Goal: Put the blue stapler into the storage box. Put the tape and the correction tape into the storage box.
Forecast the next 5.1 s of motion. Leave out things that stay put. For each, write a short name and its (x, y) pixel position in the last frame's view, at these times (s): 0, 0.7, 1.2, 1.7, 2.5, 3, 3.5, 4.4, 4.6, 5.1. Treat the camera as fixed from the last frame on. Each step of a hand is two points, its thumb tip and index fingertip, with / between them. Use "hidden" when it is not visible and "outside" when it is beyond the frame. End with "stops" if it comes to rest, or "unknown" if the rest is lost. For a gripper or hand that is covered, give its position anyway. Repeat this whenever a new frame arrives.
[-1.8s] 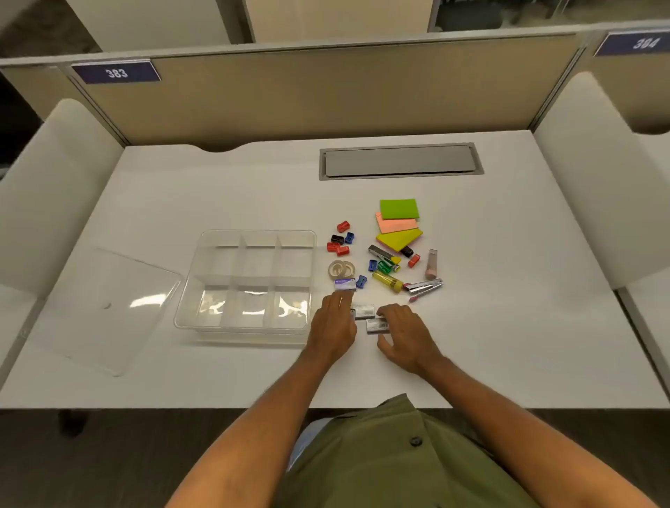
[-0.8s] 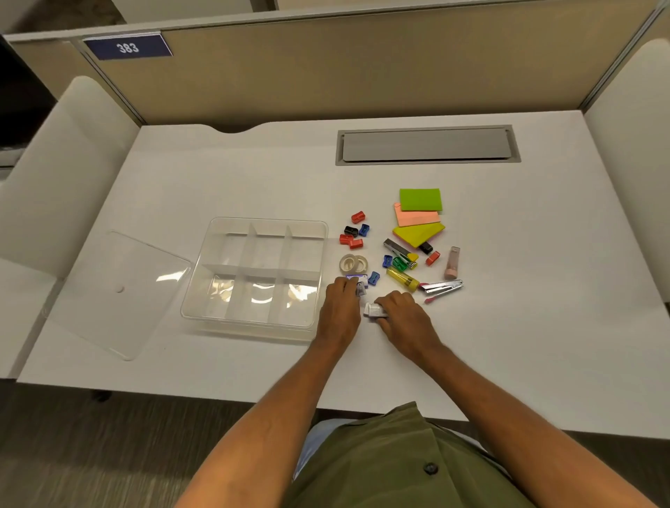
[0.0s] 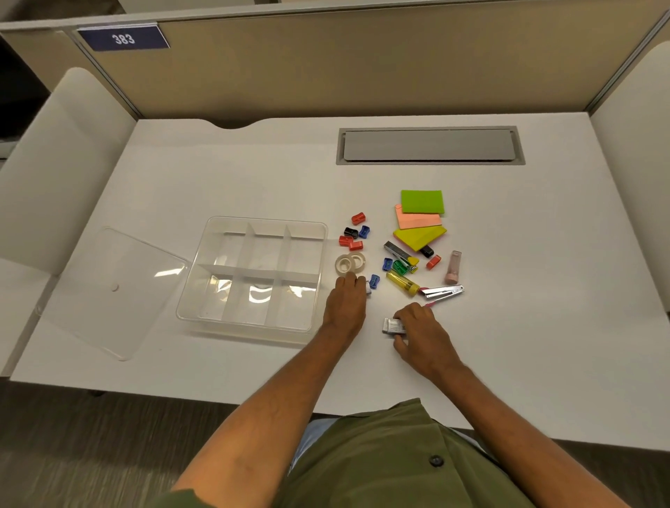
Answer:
blue and white erasers: (367, 291) (347, 287) (203, 279) (224, 289) (222, 300) stops
blue and white erasers: (394, 326) (390, 327) (377, 325) (378, 323) (213, 292) (214, 301) (206, 299) (213, 294) stops
left hand: (361, 293)/(361, 273) (342, 292)/(342, 273) (203, 284)/(204, 276) (220, 289)/(219, 284) (186, 298)/(182, 283) (180, 298)/(180, 287) (182, 299)/(179, 286) (358, 269)/(360, 249) (357, 273)/(364, 251) (356, 274)/(362, 257)
right hand: (394, 336)/(396, 317) (390, 332)/(383, 318) (379, 332)/(371, 320) (382, 334)/(376, 315) (217, 301)/(199, 295) (211, 308)/(201, 302) (207, 306)/(201, 296) (402, 295)/(401, 278) (399, 290)/(402, 276) (419, 284)/(423, 274)

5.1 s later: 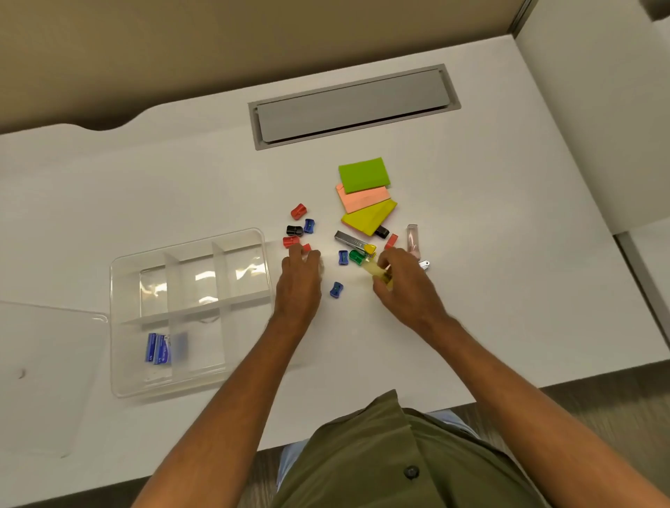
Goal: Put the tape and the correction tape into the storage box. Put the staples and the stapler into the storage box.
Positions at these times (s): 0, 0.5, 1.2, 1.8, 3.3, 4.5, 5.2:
clear tape rolls: hidden (314, 268) (201, 313) (144, 326) hidden (156, 294) (156, 294)
yellow tube: (376, 270) (403, 238) hidden hidden (202, 346) stops
pink tube: (412, 240) (392, 239) (402, 237) (411, 236) (190, 353) stops
yellow and silver stapler: (355, 243) (355, 243) (355, 243) (355, 243) (355, 243) (365, 249) (320, 229)
pink and silver stapler: (424, 265) (424, 265) (424, 265) (424, 265) (424, 265) (399, 296) (400, 297)
left hand: (311, 280)/(314, 258) (319, 278)/(311, 256) (213, 318)/(192, 300) (141, 332)/(131, 310) (165, 303)/(158, 276) (343, 255)/(355, 238) (307, 239)/(311, 230)
right hand: (382, 276)/(384, 264) (404, 247)/(405, 226) (406, 253)/(405, 230) (403, 255)/(395, 229) (171, 368)/(176, 334) (416, 314)/(401, 288) (420, 309)/(406, 289)

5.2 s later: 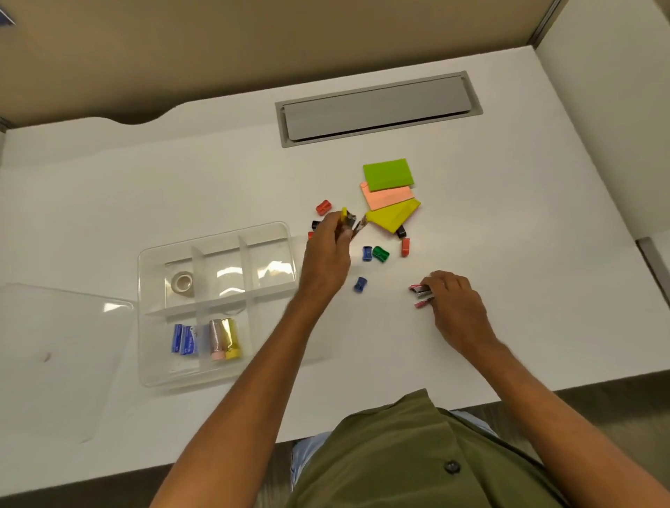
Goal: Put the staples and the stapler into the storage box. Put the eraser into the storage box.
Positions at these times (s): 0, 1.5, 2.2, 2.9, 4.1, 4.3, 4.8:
yellow and silver stapler: (351, 221) (230, 272) stops
pink and silver stapler: (423, 294) (261, 259) (217, 291) (218, 280) stops
red, black and blue sharpeners: (318, 219) (318, 219) (318, 219) (318, 219) (328, 217) (335, 220) (343, 242)
blue, green, black and red sharpeners: (380, 253) (380, 253) (380, 253) (380, 253) (380, 250) (379, 253) (364, 266)
left hand: (338, 230)/(343, 221) (211, 299)/(211, 273) (177, 311)/(158, 294) (178, 312)/(163, 295) (341, 251)/(327, 197) (341, 245)/(333, 209) (344, 245)/(341, 236)
right hand: (444, 306)/(430, 286) (259, 275)/(252, 252) (228, 296)/(208, 284) (252, 277)/(241, 273) (378, 256)/(400, 233) (371, 262)/(384, 239) (356, 278)/(358, 261)

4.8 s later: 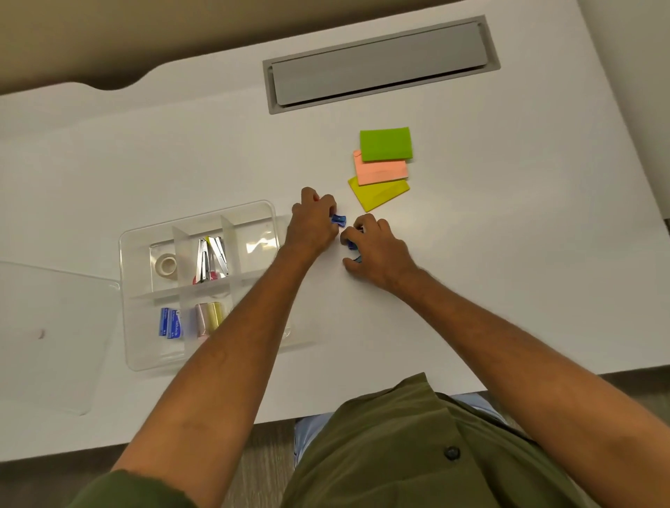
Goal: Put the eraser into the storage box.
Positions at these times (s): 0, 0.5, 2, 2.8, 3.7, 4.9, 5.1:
red, black and blue sharpeners: (335, 220) (336, 230) (275, 293) (273, 309) stops
blue, green, black and red sharpeners: (355, 247) (368, 265) (405, 289) (377, 328) (258, 308) stops
left hand: (333, 224)/(330, 215) (339, 239)/(333, 228) (280, 316)/(275, 298) (189, 319)/(164, 293) (186, 320)/(163, 293) (267, 238)/(257, 213) (334, 187)/(320, 158)
right hand: (345, 260)/(348, 242) (353, 286)/(360, 257) (398, 298)/(396, 287) (364, 341)/(363, 334) (250, 324)/(241, 311) (363, 233)/(377, 206) (372, 220)/(389, 194)

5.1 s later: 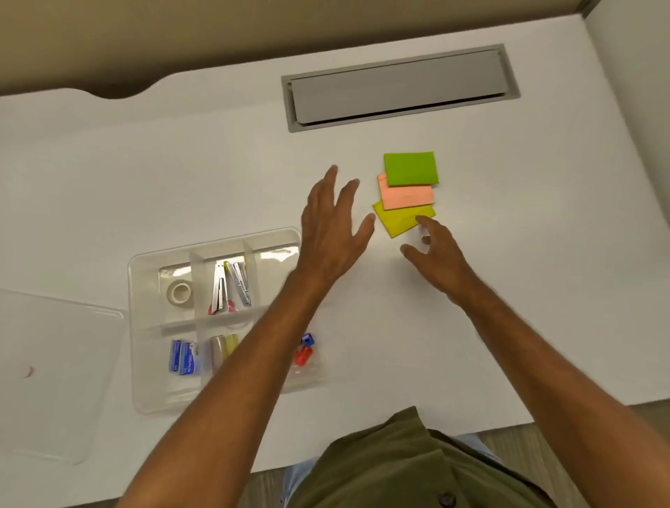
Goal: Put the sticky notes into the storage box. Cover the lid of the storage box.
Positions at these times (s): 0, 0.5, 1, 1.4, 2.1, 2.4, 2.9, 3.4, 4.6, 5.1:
green, pink and yellow sticky notes: (407, 192) (411, 189) (404, 216) (400, 242) (315, 276) (274, 262) (269, 270) hidden (273, 272) (273, 272)
clear plastic box lid: (28, 372) (28, 372) (28, 372) (28, 372) (28, 372) (28, 372) (28, 372) (28, 372) (1, 382) outside
left hand: (370, 216)/(353, 185) (414, 173)/(403, 145) (405, 233)/(382, 212) (394, 253)/(387, 247) (293, 301)/(279, 263) (191, 333)/(182, 302) (176, 354)/(146, 322) (153, 352)/(128, 324) (24, 463)/(19, 452) (65, 379)/(68, 365)
right hand: (402, 248)/(418, 220) (413, 247)/(417, 223) (419, 238)/(426, 219) (417, 256)/(419, 244) (333, 289)/(329, 249) (290, 277)/(294, 236) (274, 294)/(285, 245) (215, 303)/(217, 260) (37, 344)/(50, 312) (53, 288)/(42, 266)

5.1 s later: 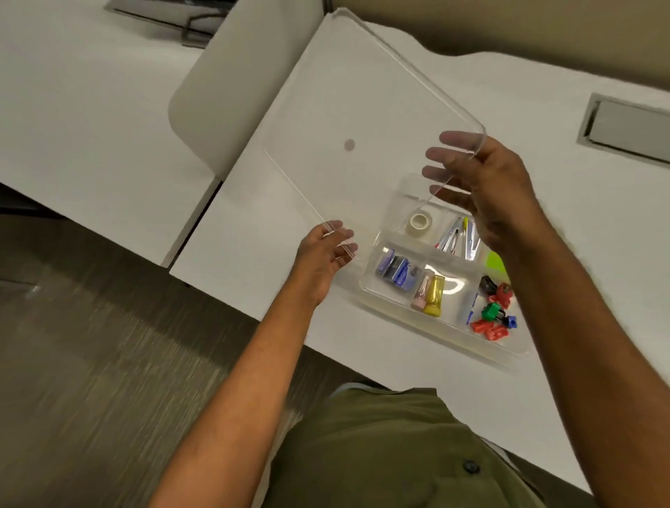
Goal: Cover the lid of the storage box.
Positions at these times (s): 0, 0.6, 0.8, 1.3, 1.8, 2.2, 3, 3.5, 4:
clear plastic box lid: (350, 145) (515, 169) (514, 215) (459, 253) (455, 257) stops
left hand: (348, 230)/(344, 222) (418, 125)/(444, 135) (422, 185)/(436, 173) (388, 221)/(405, 206) (389, 236)/(397, 202) (408, 233)/(399, 203) (454, 237)/(450, 194) (456, 236)/(450, 196) (454, 241)/(451, 201)
right hand: (453, 156)/(449, 137) (648, 284)/(633, 254) (620, 348)/(602, 310) (533, 368)/(523, 315) (504, 280)/(529, 259) (510, 239)/(538, 215) (507, 239)/(540, 213) (483, 282)/(509, 253) (480, 296)/(503, 266)

